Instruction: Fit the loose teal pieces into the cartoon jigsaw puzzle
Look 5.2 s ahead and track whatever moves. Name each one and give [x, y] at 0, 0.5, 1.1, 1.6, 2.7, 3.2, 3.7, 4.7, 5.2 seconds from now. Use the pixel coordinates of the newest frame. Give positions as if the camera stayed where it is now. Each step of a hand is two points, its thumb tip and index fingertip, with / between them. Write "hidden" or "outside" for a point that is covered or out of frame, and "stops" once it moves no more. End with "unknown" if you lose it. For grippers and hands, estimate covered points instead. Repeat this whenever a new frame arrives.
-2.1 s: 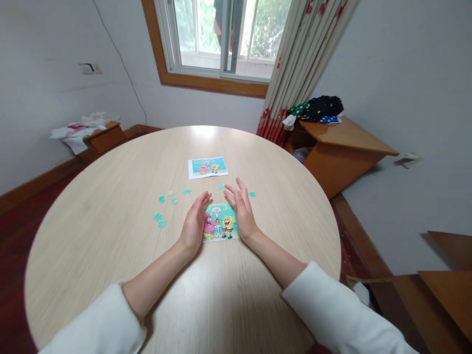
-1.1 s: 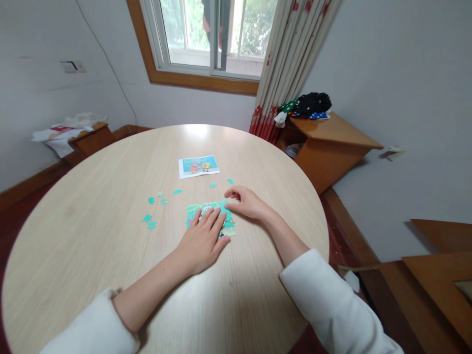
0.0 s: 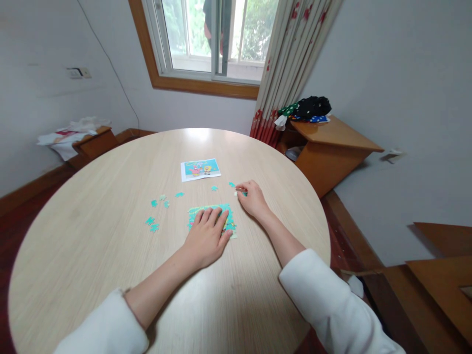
teal puzzle piece with pale markings: [167, 204] [167, 204] [167, 204] hidden [169, 204] [170, 206] [177, 206] [183, 216] [185, 215]
left hand: [230, 229]/[228, 213] [231, 230]/[227, 212] [221, 230]/[218, 215] [186, 209]/[189, 213] [168, 206]/[172, 203] [165, 207]/[171, 206] [175, 203]/[178, 203] [184, 212]/[182, 216] [183, 212]/[182, 216]
right hand: [239, 192]/[234, 190] [236, 195]/[234, 194] [237, 196]/[236, 195] [237, 196]/[237, 195] [237, 196]/[236, 196] [237, 196]/[236, 196] [230, 197]/[227, 195] [214, 230]/[206, 208] unknown

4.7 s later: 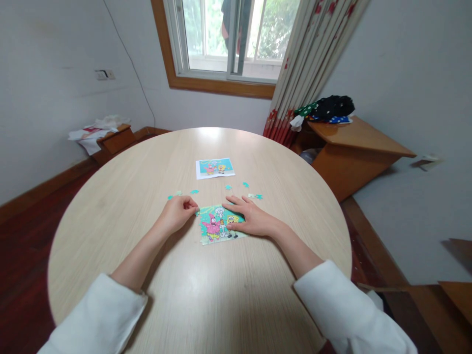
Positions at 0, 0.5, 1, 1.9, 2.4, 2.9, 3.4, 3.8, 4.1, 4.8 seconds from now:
left hand: [199, 208]/[196, 212] [198, 209]/[196, 213] [196, 209]/[193, 213] [195, 208]/[197, 211] [196, 221]/[198, 220] [190, 208]/[195, 201] [177, 200]/[186, 200] [189, 212]/[200, 214] [177, 200]/[186, 201] [169, 199]/[171, 197]

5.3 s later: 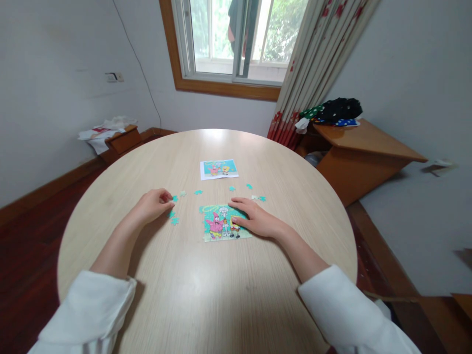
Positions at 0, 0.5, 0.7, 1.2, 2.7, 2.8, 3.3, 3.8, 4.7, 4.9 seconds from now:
teal puzzle piece: [175, 199] [175, 199] [175, 199] [175, 199] [182, 194] [180, 194] [179, 198] [180, 199] [188, 197] [187, 197]
teal puzzle piece: [263, 199] [263, 199] [263, 199] [263, 199] [262, 197] [262, 197] [262, 197] [261, 194] [254, 192] [254, 194]
left hand: [174, 204]/[172, 203] [171, 217]/[166, 218] [173, 214]/[168, 216] [178, 219]/[174, 216] [180, 195]/[184, 195] [177, 194]/[181, 194] [180, 199]/[186, 198] [182, 200]/[186, 200] [187, 199]/[191, 198] [187, 199]/[192, 198]
right hand: [231, 219]/[225, 206] [232, 219]/[226, 206] [232, 220]/[226, 206] [232, 219]/[226, 206] [263, 199]/[260, 196] [263, 199]/[260, 195] [263, 199]/[260, 195] [261, 194]/[257, 193] [255, 192]/[256, 192] [255, 193]/[256, 193]

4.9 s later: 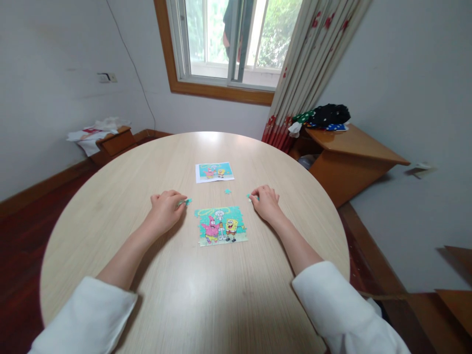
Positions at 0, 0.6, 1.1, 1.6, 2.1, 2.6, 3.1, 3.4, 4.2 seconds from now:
teal puzzle piece: [183, 201] [182, 202] [173, 204] stops
teal puzzle piece: [250, 197] [251, 197] [251, 195] [253, 194] [256, 202] [259, 202] stops
left hand: [183, 203]/[187, 202] [182, 201]/[184, 203] [172, 196]/[168, 204] [169, 200]/[169, 202] [169, 200]/[169, 202] [169, 199]/[170, 202] [164, 197]/[165, 199] [170, 200]/[168, 197] [171, 206]/[169, 203]
right hand: [251, 196]/[252, 196] [251, 196]/[250, 198] [253, 195]/[248, 196] [258, 195]/[250, 195] [254, 205]/[252, 202] [261, 204]/[257, 201] stops

